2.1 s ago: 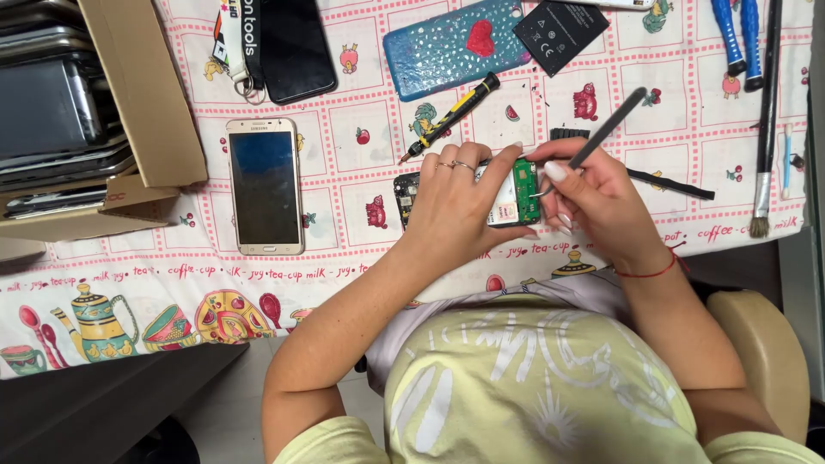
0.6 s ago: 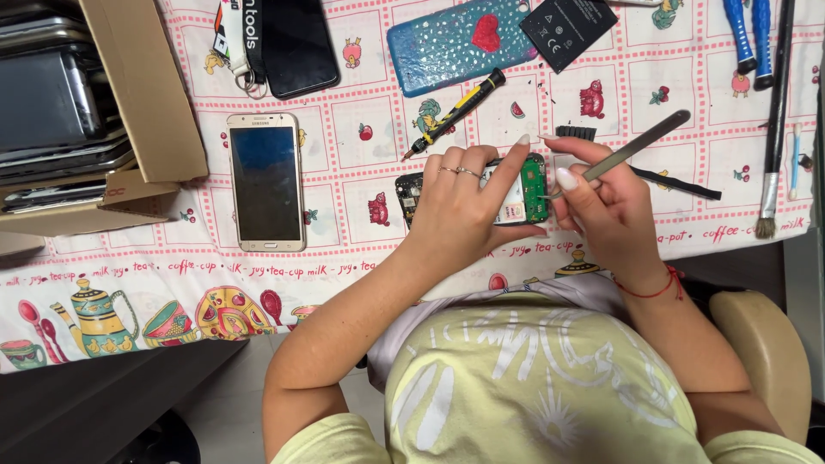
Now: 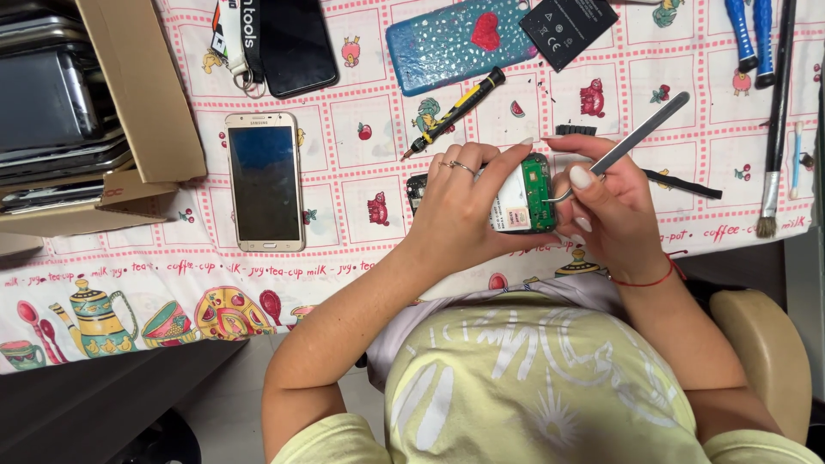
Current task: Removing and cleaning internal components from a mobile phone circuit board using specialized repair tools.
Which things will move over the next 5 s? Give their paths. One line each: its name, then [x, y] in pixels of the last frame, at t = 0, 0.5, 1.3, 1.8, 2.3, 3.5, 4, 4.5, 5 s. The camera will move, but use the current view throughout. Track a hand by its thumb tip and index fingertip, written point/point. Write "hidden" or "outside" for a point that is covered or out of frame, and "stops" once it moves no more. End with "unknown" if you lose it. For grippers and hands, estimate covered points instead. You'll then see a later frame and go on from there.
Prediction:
opened phone with green circuit board: [482, 197] [483, 199] [482, 198] [468, 184] [465, 183] stops
curved metal tweezers: [619, 150] [619, 151] [634, 158] [620, 220] [614, 200] [572, 218] [578, 246] [586, 249] [635, 197]
left hand: [553, 238]/[528, 144] [553, 241]/[528, 146] [554, 231]/[528, 142] [550, 207]/[495, 130] [536, 197]/[491, 125] [533, 195]/[486, 122] [523, 196]/[484, 122] [531, 189]/[478, 118] [536, 191]/[481, 121]
right hand: [576, 176]/[552, 142] [578, 177]/[554, 144] [581, 180]/[556, 152] [569, 218]/[572, 208] [557, 199]/[561, 202] [544, 205]/[553, 208] [557, 209]/[540, 215] [542, 234]/[541, 222] [574, 197]/[604, 175]

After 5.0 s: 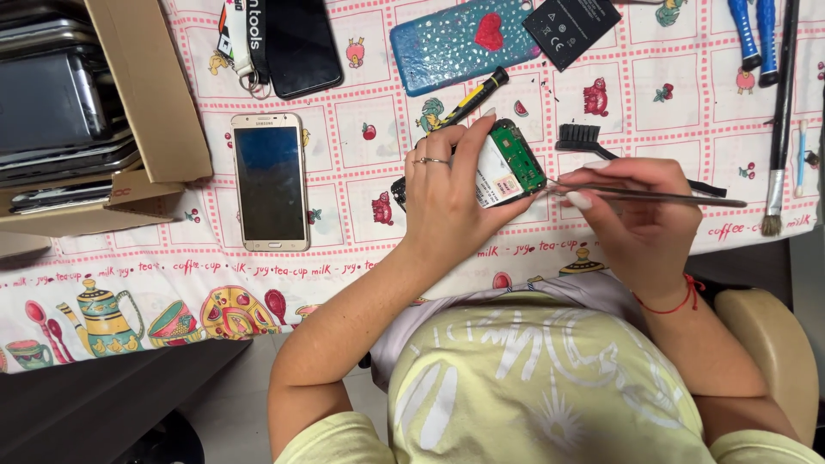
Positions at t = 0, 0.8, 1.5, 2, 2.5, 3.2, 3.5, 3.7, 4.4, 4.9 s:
opened phone with green circuit board: [470, 175] [469, 177] [469, 176] [469, 174] [469, 176] [494, 179] [493, 180] [493, 179] [502, 185] [500, 187]
curved metal tweezers: [641, 195] [634, 201] [635, 185] [634, 184] [637, 183] [643, 193] [645, 186] [642, 185] [646, 190] [645, 217]
left hand: [541, 189]/[487, 120] [538, 190]/[489, 122] [535, 187]/[485, 121] [534, 186]/[483, 120] [532, 186]/[483, 120] [538, 189]/[493, 124] [541, 194]/[494, 119] [541, 196]/[495, 121] [543, 217]/[505, 129] [544, 215]/[500, 131]
right hand: [579, 195]/[609, 173] [576, 197]/[593, 188] [573, 191]/[588, 186] [575, 186]/[588, 181] [572, 183]/[582, 181] [578, 187]/[601, 179] [604, 177]/[605, 170] [596, 173]/[606, 159] [609, 180]/[616, 164] [606, 199]/[603, 184]

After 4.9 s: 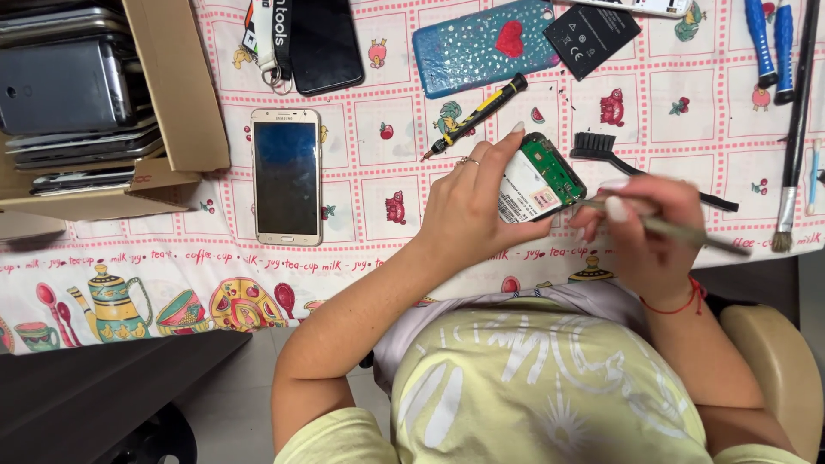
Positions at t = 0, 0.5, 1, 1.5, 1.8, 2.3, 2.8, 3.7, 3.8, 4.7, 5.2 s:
opened phone with green circuit board: [516, 191] [522, 197] [522, 197] [520, 195] [522, 196] [522, 194] [518, 193] [519, 177] [516, 179] [521, 194] [528, 202]
curved metal tweezers: [660, 226] [681, 212] [678, 247] [663, 256] [675, 226] [662, 203] [664, 208] [689, 155] [668, 159] [656, 191] [649, 169]
left hand: [558, 220]/[519, 136] [555, 235]/[528, 144] [557, 235]/[524, 145] [556, 230]/[521, 143] [560, 233]/[524, 145] [556, 226]/[523, 139] [556, 227]/[522, 140] [552, 210]/[525, 121] [560, 204]/[515, 123] [527, 185]/[523, 134] [533, 201]/[537, 152]
right hand: [621, 206]/[619, 192] [639, 200]/[645, 186] [630, 220]/[631, 207] [619, 226]/[614, 218] [634, 206]/[643, 197] [629, 191]/[635, 178] [630, 198]/[635, 181] [692, 218]/[683, 111] [672, 200]/[662, 121] [655, 192]/[635, 181] [631, 168]/[631, 163]

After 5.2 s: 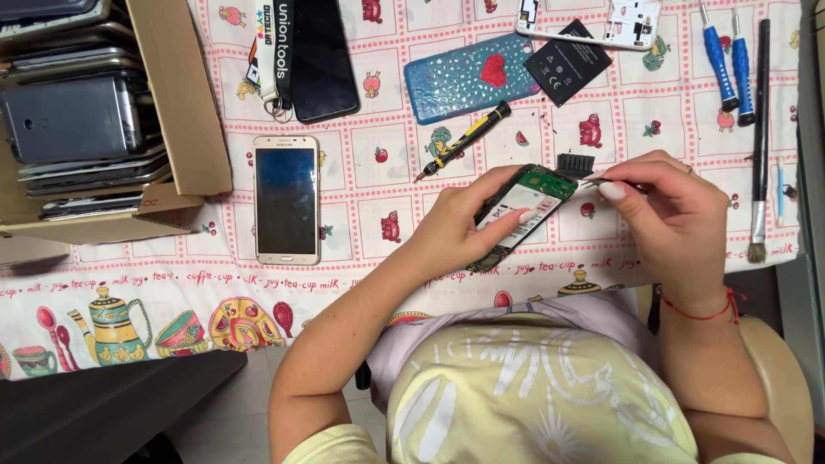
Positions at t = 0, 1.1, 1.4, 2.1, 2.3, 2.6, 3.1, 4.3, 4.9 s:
opened phone with green circuit board: [516, 217] [525, 226] [527, 226] [529, 231] [529, 231] [529, 231] [530, 229] [534, 231] [538, 234]
curved metal tweezers: [625, 184] [617, 201] [618, 202] [602, 217] [603, 217] [601, 216] [614, 204] [589, 207] [588, 211]
left hand: [520, 216]/[522, 171] [526, 234]/[537, 191] [527, 235]/[540, 195] [530, 241]/[544, 201] [529, 240]/[543, 200] [532, 241]/[545, 204] [528, 238]/[542, 199] [533, 241]/[548, 205] [536, 246]/[555, 209]
right hand: [609, 183]/[608, 179] [599, 200]/[601, 197] [601, 202]/[604, 199] [606, 219]/[606, 219] [616, 223]/[607, 220] [609, 220]/[607, 220] [605, 205]/[600, 201] [610, 208]/[589, 202] [615, 213]/[596, 204]

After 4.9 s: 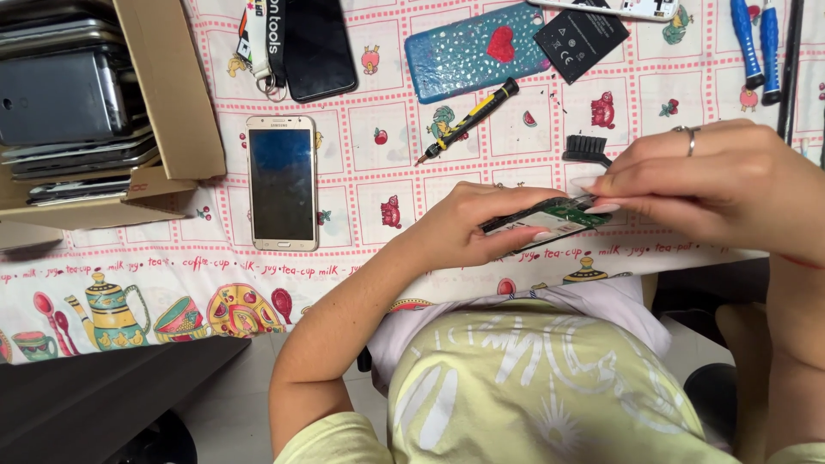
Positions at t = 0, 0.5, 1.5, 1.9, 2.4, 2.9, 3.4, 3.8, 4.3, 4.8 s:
opened phone with green circuit board: [541, 223] [539, 219] [529, 206] [532, 208] [531, 206] [530, 200] [533, 212] [530, 208] [520, 197] [510, 183]
curved metal tweezers: [596, 200] [594, 194] [628, 161] [616, 162] [610, 153] [614, 174] [597, 205] [589, 210] [578, 207] [566, 192]
left hand: [539, 235]/[560, 197] [536, 230]/[555, 188] [527, 210]/[540, 163] [531, 215]/[543, 168] [530, 212]/[545, 165] [524, 209]/[535, 166] [503, 206]/[531, 190] [502, 202]/[529, 187] [491, 198]/[521, 179] [480, 191]/[501, 164]
right hand: [625, 202]/[604, 192] [618, 200]/[596, 185] [590, 172]/[593, 172] [596, 173]/[595, 173] [590, 173]/[588, 176] [613, 183]/[605, 175] [593, 218]/[623, 205] [612, 214]/[614, 211] [595, 211]/[604, 207] [549, 201]/[581, 193]

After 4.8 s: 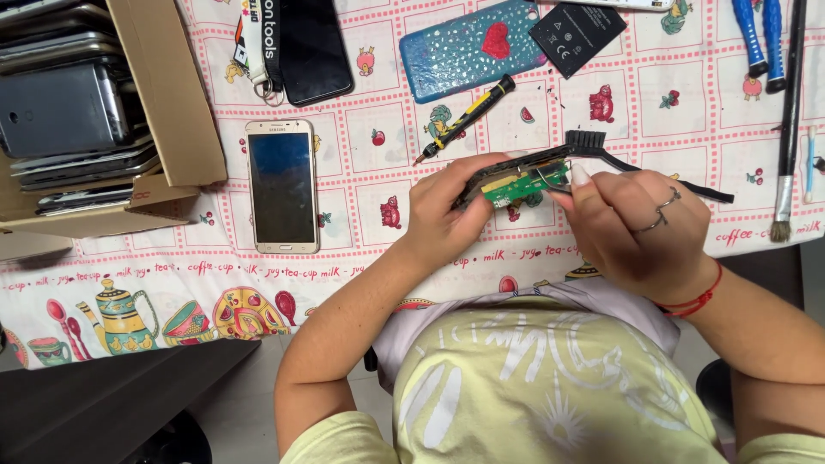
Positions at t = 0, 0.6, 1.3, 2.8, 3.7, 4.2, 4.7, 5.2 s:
opened phone with green circuit board: [509, 180] [509, 195] [506, 210] [486, 211] stops
curved metal tweezers: [565, 188] [620, 173] [586, 198] [674, 174] [681, 141] stops
black toothbrush-style cleaning brush: [638, 169] [638, 169] [638, 169] [638, 169] [622, 180] [573, 219] [536, 177] [588, 174]
left hand: [480, 189]/[499, 162] [517, 171]/[510, 112] [518, 195]/[528, 157] [489, 248]/[510, 204] [489, 246]/[503, 214] [483, 249]/[501, 217] stops
right hand: [549, 198]/[580, 189] [597, 166]/[601, 148] [577, 201]/[573, 181] [671, 168]/[670, 145] [648, 211]/[622, 173] [617, 255]/[580, 222] [566, 207]/[537, 175] [591, 183]/[594, 161]

